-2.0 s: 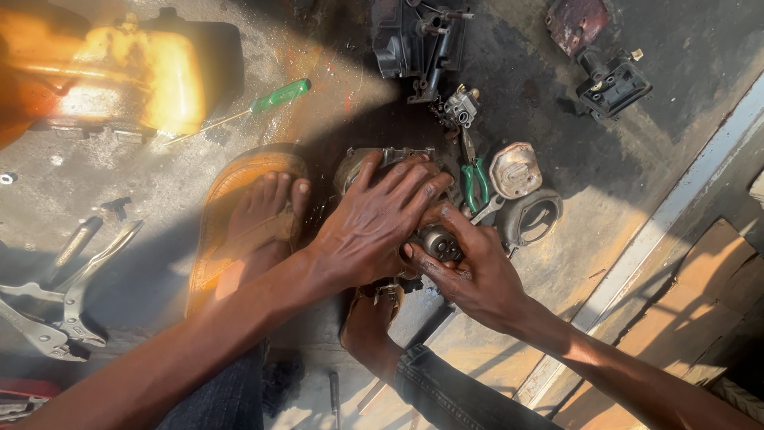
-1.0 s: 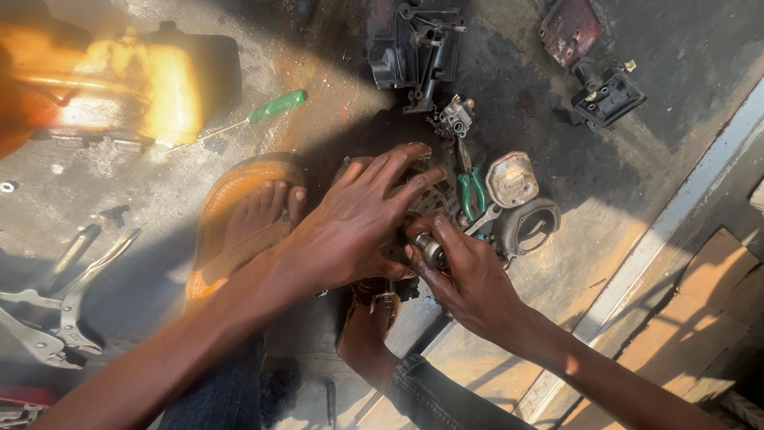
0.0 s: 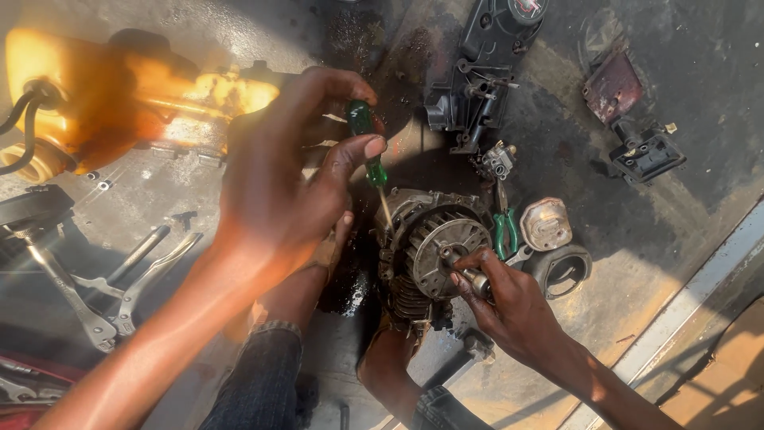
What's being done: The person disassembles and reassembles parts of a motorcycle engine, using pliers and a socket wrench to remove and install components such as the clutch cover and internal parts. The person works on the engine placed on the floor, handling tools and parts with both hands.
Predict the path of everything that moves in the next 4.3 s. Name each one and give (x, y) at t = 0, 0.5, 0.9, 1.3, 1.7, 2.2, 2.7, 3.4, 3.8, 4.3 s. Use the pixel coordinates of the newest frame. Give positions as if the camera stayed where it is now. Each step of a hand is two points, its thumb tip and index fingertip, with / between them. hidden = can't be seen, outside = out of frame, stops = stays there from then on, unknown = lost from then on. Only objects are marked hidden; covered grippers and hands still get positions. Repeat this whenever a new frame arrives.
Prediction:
green-handled screwdriver: (375, 170) (377, 197) (367, 212) (391, 235) (378, 252) (332, 290) (337, 293) (344, 297) (356, 306) (371, 306)
left hand: (362, 149)/(364, 99) (367, 171)/(349, 146) (349, 229)/(360, 205) (374, 262)/(384, 208) (317, 282)/(363, 233) (313, 296)/(338, 260) (333, 304)/(344, 225) (335, 301)/(344, 244) (337, 322)/(359, 288) (339, 335)/(367, 293)

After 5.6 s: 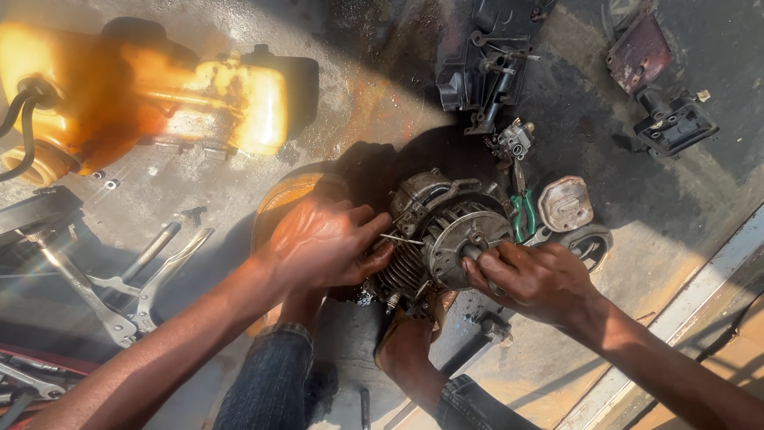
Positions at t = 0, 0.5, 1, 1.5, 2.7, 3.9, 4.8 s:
green-handled screwdriver: (387, 236) (399, 233) (417, 236) (420, 236) (421, 235) (431, 234) (431, 232)
metal ratchet socket wrench: (483, 262) (488, 274) (498, 286) (503, 291) (503, 292) (528, 294) (511, 279)
small engine block with flywheel: (439, 239) (446, 244) (448, 245) (452, 248) (449, 251) (460, 241) (460, 239)
left hand: (375, 258)/(382, 209) (396, 238)/(425, 186) (408, 241)/(430, 200) (409, 243)/(442, 198) (420, 240)/(447, 198) (422, 239)/(443, 194) (420, 238)/(444, 192)
right hand: (479, 268)/(481, 259) (477, 274)/(488, 263) (475, 279)/(490, 260) (480, 296)/(489, 265) (469, 286)/(492, 267) (499, 291)/(514, 273) (486, 271)/(502, 258)

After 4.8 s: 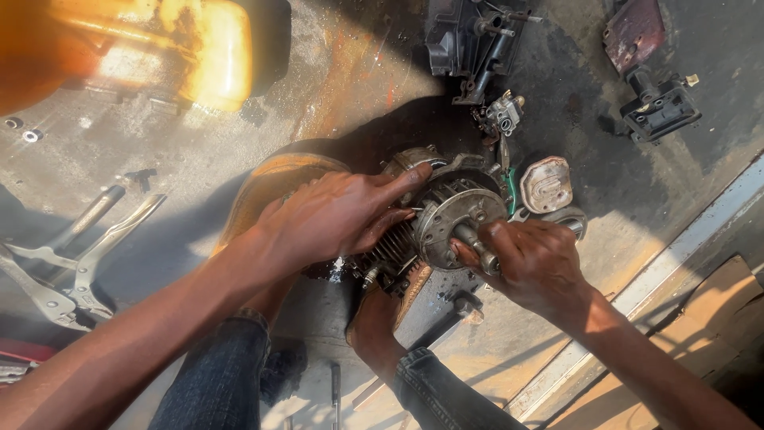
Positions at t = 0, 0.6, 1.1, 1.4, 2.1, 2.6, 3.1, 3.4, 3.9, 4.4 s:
metal ratchet socket wrench: (488, 260) (493, 255) (495, 257) (493, 261) (486, 273) (487, 272) (484, 277) (491, 272) (498, 264) (505, 255)
left hand: (398, 215)/(426, 166) (401, 221)/(417, 167) (398, 222)/(416, 170) (401, 221)/(418, 170) (403, 221)/(424, 169) (403, 217)/(427, 164) (381, 220)/(429, 169) (384, 215)/(432, 167) (399, 213)/(438, 170) (381, 208)/(430, 163)
right hand: (464, 251)/(481, 238) (490, 269)/(495, 228) (499, 267)/(504, 237) (494, 265)/(508, 243) (486, 280)/(496, 245) (483, 281)/(502, 256) (477, 280)/(496, 265) (466, 276)/(503, 255) (493, 266)/(509, 235) (517, 243)/(532, 230)

